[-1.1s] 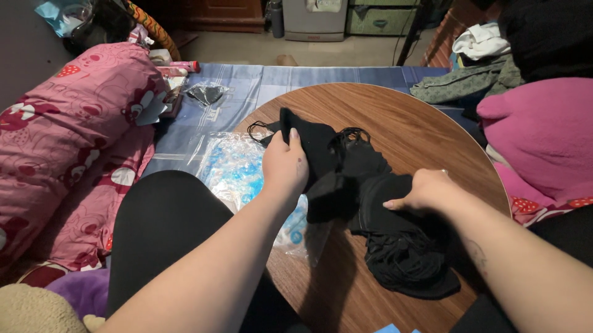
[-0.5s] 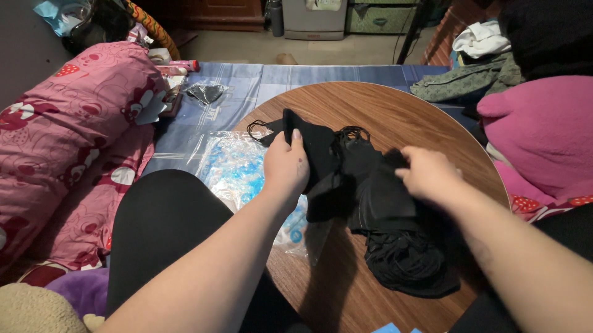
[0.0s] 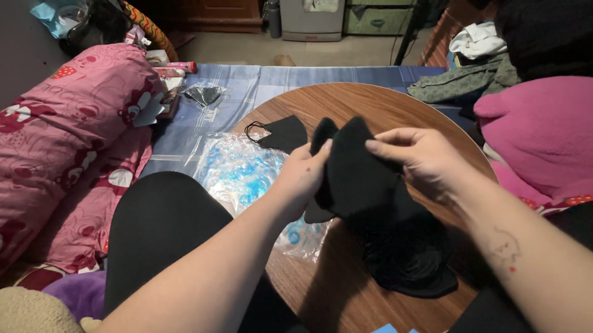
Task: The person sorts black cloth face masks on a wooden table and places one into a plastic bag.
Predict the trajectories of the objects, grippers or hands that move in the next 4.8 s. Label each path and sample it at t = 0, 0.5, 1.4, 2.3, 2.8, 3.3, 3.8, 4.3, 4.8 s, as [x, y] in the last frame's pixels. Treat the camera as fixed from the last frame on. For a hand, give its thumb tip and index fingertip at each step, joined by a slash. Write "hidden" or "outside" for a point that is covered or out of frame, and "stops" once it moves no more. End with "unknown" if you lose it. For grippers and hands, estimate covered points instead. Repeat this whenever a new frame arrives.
bunch of black face masks: [323, 153] [334, 166] [350, 174] [358, 165] [360, 168] [342, 169] [317, 154] [316, 155] [324, 162]
black cloth face mask: hidden hidden hidden hidden hidden hidden [389, 202] [388, 201] [378, 175]
left hand: [334, 138]/[339, 157] [329, 115]/[347, 153] [356, 149]/[353, 168] [365, 159]/[357, 176] [367, 157]/[356, 182] [327, 145]/[326, 163] [302, 134]/[305, 147] [303, 133]/[307, 146] [318, 138]/[322, 155]
right hand: [367, 147]/[370, 141] [358, 153]/[367, 146] [356, 158]/[364, 150] [362, 141]/[364, 140] [359, 143]/[363, 135] [368, 148]/[371, 139] [381, 209]/[409, 193] [384, 207]/[411, 183] [382, 156]/[377, 142]

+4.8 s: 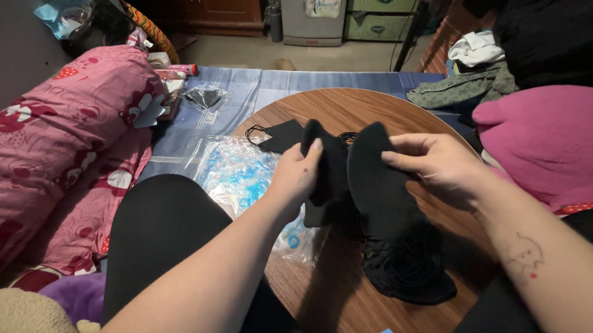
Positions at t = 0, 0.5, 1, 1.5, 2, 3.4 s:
bunch of black face masks: [324, 165] [339, 166] [347, 175] [353, 174] [355, 176] [314, 152]
black cloth face mask: [378, 178] [361, 176] [362, 179] hidden hidden hidden
left hand: [319, 141]/[322, 157] [349, 151]/[353, 164] [344, 137]/[354, 166] [356, 152]/[356, 166] [357, 159]/[356, 168] [295, 135]/[298, 141]
right hand: [382, 159]/[377, 145] [360, 160]/[363, 149] [357, 160]/[362, 150] [353, 161]/[362, 150] [361, 161]/[371, 152] [381, 212]/[405, 191]

